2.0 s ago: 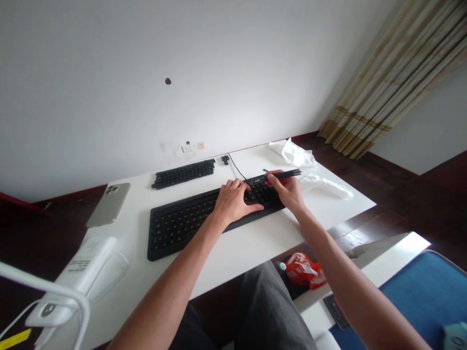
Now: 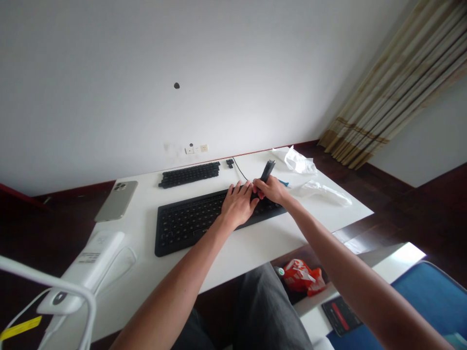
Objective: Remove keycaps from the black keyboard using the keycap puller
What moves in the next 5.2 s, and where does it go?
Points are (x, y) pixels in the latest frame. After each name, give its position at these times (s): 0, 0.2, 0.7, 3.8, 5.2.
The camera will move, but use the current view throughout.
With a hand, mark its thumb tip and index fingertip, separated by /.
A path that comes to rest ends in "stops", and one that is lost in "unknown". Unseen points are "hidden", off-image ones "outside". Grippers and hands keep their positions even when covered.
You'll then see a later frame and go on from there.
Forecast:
black keycap puller: (263, 178) (262, 176) (259, 175) (219, 163) hidden
left hand: (258, 199)/(256, 188) (257, 198)/(255, 187) (256, 198)/(253, 186) (218, 170)/(222, 179) unknown
right hand: (256, 182)/(257, 193) (255, 182)/(255, 193) (253, 181)/(257, 192) (239, 169)/(237, 168) (239, 167)/(236, 167)

